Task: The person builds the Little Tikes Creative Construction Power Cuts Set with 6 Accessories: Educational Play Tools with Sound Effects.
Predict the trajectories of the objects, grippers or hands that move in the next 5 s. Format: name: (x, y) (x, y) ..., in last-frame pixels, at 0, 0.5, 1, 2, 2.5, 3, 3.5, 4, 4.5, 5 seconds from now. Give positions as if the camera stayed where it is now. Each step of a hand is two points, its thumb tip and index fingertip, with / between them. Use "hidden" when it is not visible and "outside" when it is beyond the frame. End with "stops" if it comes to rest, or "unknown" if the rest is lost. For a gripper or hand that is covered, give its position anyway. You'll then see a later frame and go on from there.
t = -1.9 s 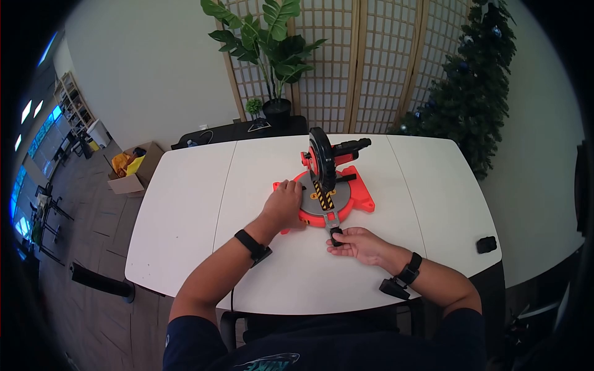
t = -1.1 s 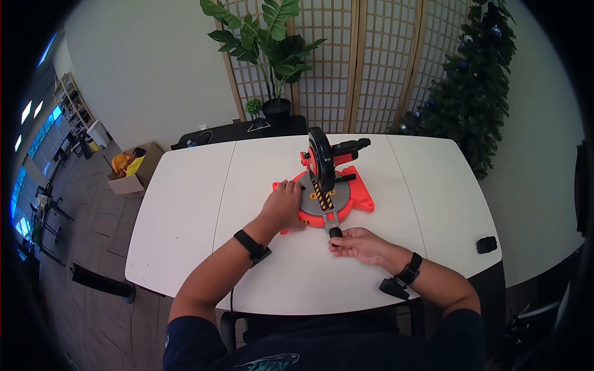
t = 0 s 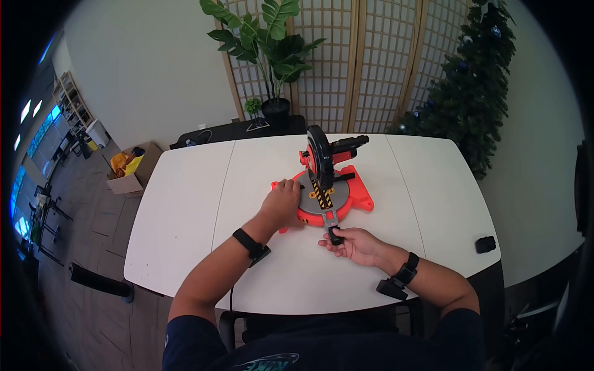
orange and black toy miter saw: (323, 186) (323, 186) (323, 186) (323, 188) (322, 191) (323, 193) (322, 193) (323, 195) (324, 209) (324, 214)
small black knob: (336, 236) (336, 236) (336, 236) (335, 237) (333, 240) (333, 243) (332, 242) (330, 245) (329, 262) (328, 268)
left hand: (299, 221)/(294, 183) (299, 221)/(294, 183) (299, 221)/(294, 183) (296, 223)/(297, 184) (297, 224)/(288, 181) (296, 224)/(289, 183) (291, 225)/(288, 182) (292, 224)/(288, 182) (292, 236)/(291, 192) (288, 241)/(285, 191)
right hand: (335, 226)/(328, 235) (335, 231)/(335, 237) (336, 230)/(329, 237) (332, 236)/(334, 241) (331, 242)/(335, 247) (350, 216)/(357, 201) (355, 212)/(353, 172) (356, 214)/(350, 177) (358, 230)/(355, 194) (362, 237)/(360, 197)

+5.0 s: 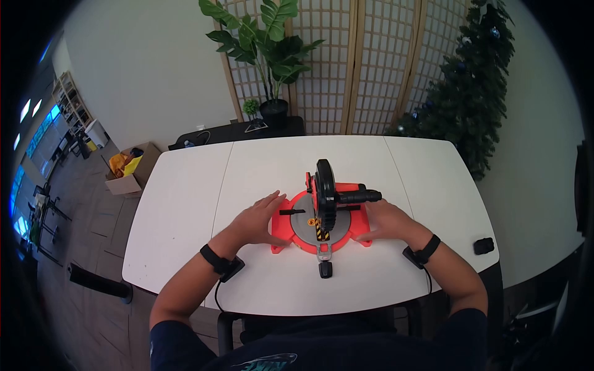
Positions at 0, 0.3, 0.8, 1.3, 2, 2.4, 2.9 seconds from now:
black toy battery pack: (484, 246) (484, 246) (483, 246) (482, 246) (480, 245) (476, 221) (457, 186)
left hand: (286, 243)/(283, 194) (255, 232)/(247, 197) (188, 225)/(179, 203) (163, 238)/(154, 221) (157, 254)/(147, 238) (155, 248)/(146, 233) (159, 227)/(154, 220)
right hand: (360, 239)/(358, 200) (395, 217)/(396, 192) (454, 213)/(456, 207) (489, 246)/(482, 225) (483, 254)/(484, 235) (472, 233)/(480, 212) (453, 205)/(461, 170)

